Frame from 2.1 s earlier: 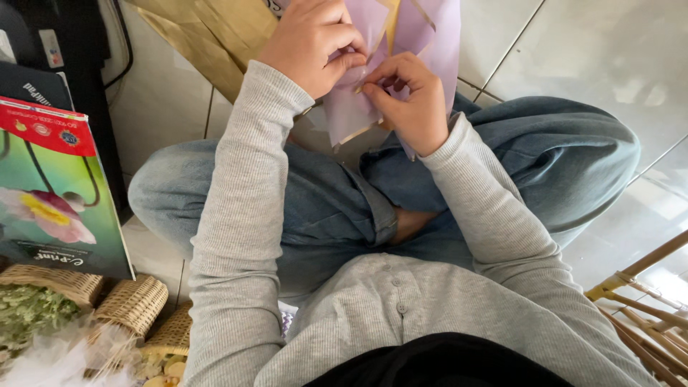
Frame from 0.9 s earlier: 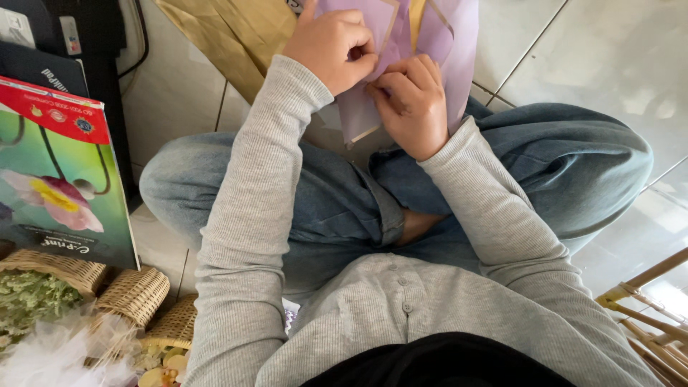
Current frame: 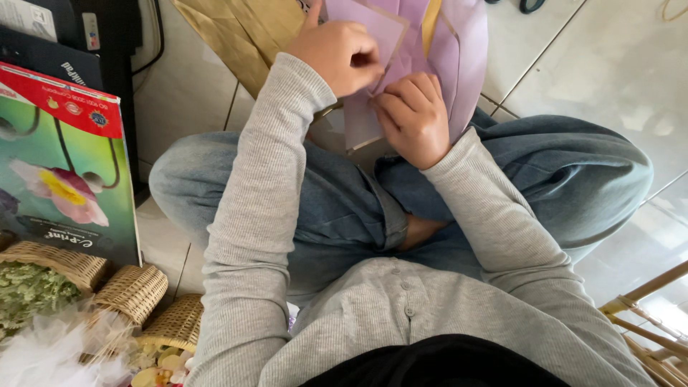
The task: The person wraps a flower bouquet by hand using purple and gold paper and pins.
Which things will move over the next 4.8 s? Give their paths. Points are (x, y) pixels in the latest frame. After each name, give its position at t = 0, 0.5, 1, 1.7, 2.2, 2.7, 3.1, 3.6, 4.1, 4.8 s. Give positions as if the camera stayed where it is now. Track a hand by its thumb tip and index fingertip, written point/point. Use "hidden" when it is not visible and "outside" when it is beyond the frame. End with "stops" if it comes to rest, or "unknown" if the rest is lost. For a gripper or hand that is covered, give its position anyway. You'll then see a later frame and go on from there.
small lilac paper sheet with gold edge: (371, 73) (365, 77) (366, 78) (364, 83) (370, 63) (363, 80) (354, 83) (353, 84) (353, 60) (361, 61)
left hand: (381, 72)/(365, 79) (374, 89)/(365, 91) (382, 85)/(368, 84) (371, 35)/(378, 24) (382, 102)/(378, 83) (386, 63)/(382, 62) (389, 54)/(385, 54) (366, 43)/(393, 34) (394, 110)/(384, 76) (389, 97)/(381, 81)
right hand: (375, 103)/(381, 111) (374, 101)/(380, 105) (380, 100)/(384, 116) (390, 89)/(396, 86) (398, 81)/(402, 76) (388, 97)/(387, 98) (391, 94)/(389, 97) (402, 83)/(407, 81) (404, 78)/(412, 65) (398, 89)/(397, 86)

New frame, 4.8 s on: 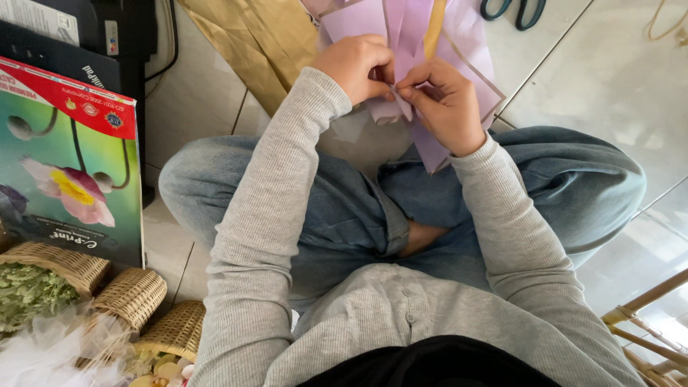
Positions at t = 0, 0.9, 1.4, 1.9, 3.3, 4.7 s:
small lilac paper sheet with gold edge: (374, 60) (403, 64) (383, 85) (351, 122) stops
flower bouquet with white foam base and purple wrapping: (432, 32) (432, 32) (432, 32) (432, 32) (416, 47) outside
left hand: (394, 103)/(386, 87) (379, 99)/(391, 70) (380, 72)/(381, 47) (345, 48)/(331, 35) (358, 65)/(359, 51) outside

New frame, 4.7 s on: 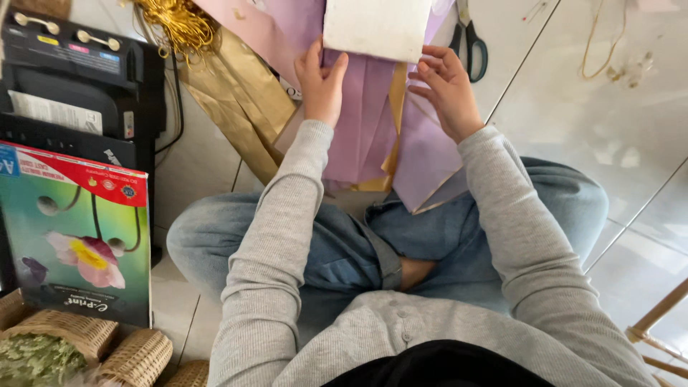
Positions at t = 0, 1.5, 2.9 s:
flower bouquet with white foam base and purple wrapping: (372, 54) (394, 46) (388, 43)
left hand: (345, 63)/(321, 41) (356, 74)/(357, 58) (372, 89)/(333, 33)
right hand: (422, 71)/(423, 60) (460, 51)/(444, 51) (419, 92)/(441, 45)

